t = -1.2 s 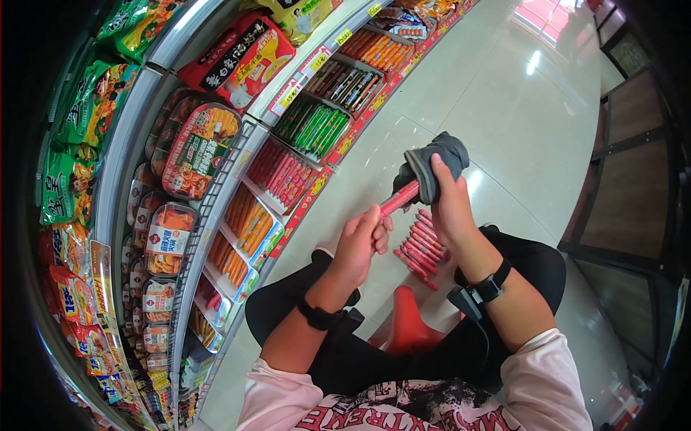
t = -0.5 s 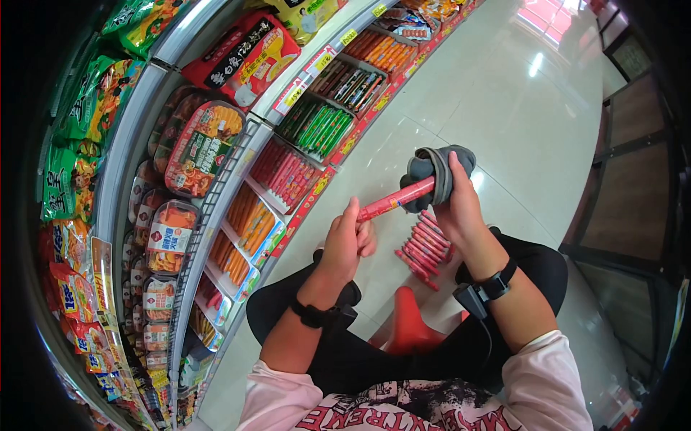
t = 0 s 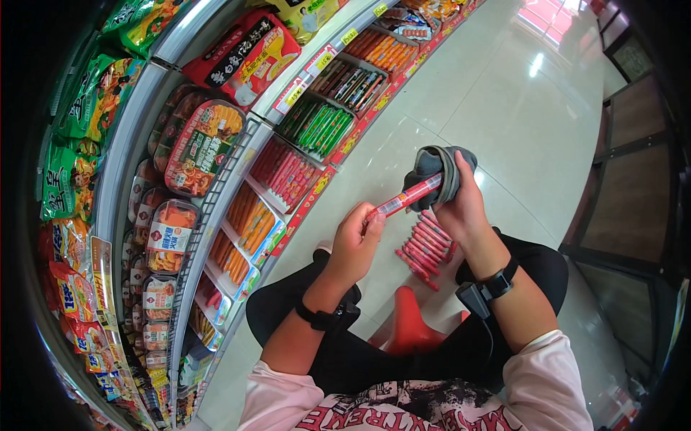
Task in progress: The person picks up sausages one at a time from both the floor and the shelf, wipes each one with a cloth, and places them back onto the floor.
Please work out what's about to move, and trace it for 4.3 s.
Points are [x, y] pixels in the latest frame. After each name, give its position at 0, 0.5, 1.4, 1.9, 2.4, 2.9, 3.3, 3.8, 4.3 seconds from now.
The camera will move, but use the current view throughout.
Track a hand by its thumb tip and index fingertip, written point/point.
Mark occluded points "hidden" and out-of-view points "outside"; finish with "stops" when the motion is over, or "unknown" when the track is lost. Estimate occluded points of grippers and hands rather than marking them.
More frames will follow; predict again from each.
red-wrapped sausage stick: [406, 197] [403, 212] [377, 213] [319, 187] [295, 189] hidden hidden hidden hidden
dark gray cloth: [437, 172] [424, 176] [406, 197] [399, 200] [398, 197] [387, 210] [390, 211] [387, 213] [384, 215]
left hand: [378, 213]/[379, 227] [393, 219]/[393, 244] [383, 218]/[371, 216] [308, 201]/[303, 198] [289, 202]/[284, 201] [312, 186]/[292, 177] [305, 176]/[289, 171] [312, 174]/[289, 172] unknown
right hand: [459, 153]/[433, 154] [414, 179]/[407, 178] [393, 203]/[390, 209] [387, 207]/[387, 215] [386, 212]/[388, 218] [375, 225]/[384, 233] [379, 226]/[387, 234] [377, 232]/[386, 235] [374, 231]/[384, 241]

